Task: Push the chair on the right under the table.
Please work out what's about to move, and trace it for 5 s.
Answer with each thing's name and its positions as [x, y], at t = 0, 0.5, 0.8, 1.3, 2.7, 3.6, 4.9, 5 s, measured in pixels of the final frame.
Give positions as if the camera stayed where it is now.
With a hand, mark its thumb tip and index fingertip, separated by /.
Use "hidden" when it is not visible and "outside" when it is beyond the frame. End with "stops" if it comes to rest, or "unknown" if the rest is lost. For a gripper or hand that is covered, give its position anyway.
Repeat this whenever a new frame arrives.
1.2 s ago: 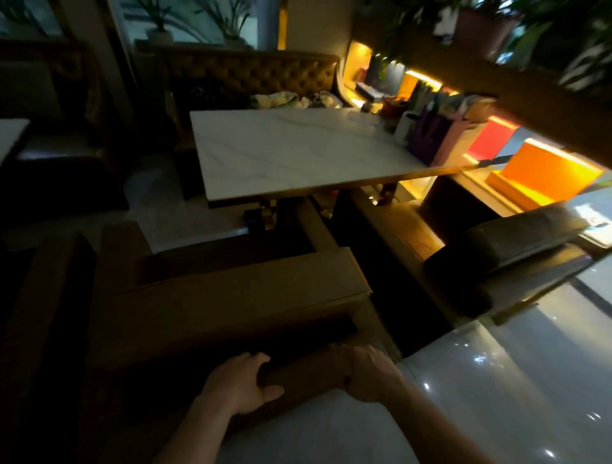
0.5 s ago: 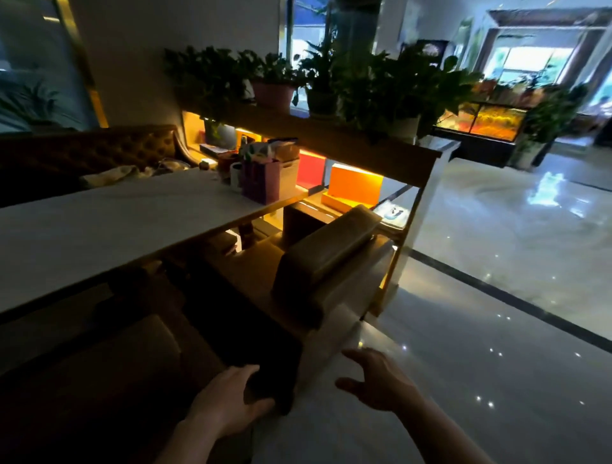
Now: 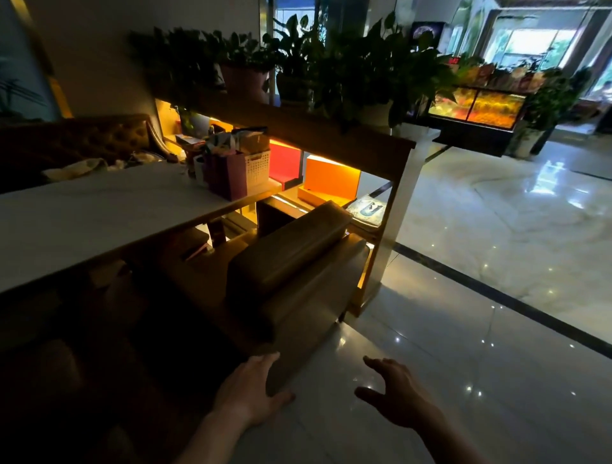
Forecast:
brown leather armchair: [274, 277] [274, 277] [274, 277] [279, 271] [299, 294] [267, 279] stops
left hand: [297, 388]/[279, 347] [327, 309]/[308, 294] [317, 288]/[298, 276] [315, 279]/[289, 273] [339, 334]/[309, 331] [289, 314]/[263, 305] [285, 314]/[259, 303] [284, 314]/[260, 303]
right hand: [359, 388]/[364, 354] [374, 302]/[381, 295] [361, 277]/[365, 272] [335, 260]/[328, 243] [359, 311]/[346, 293] [315, 286]/[309, 275] stops

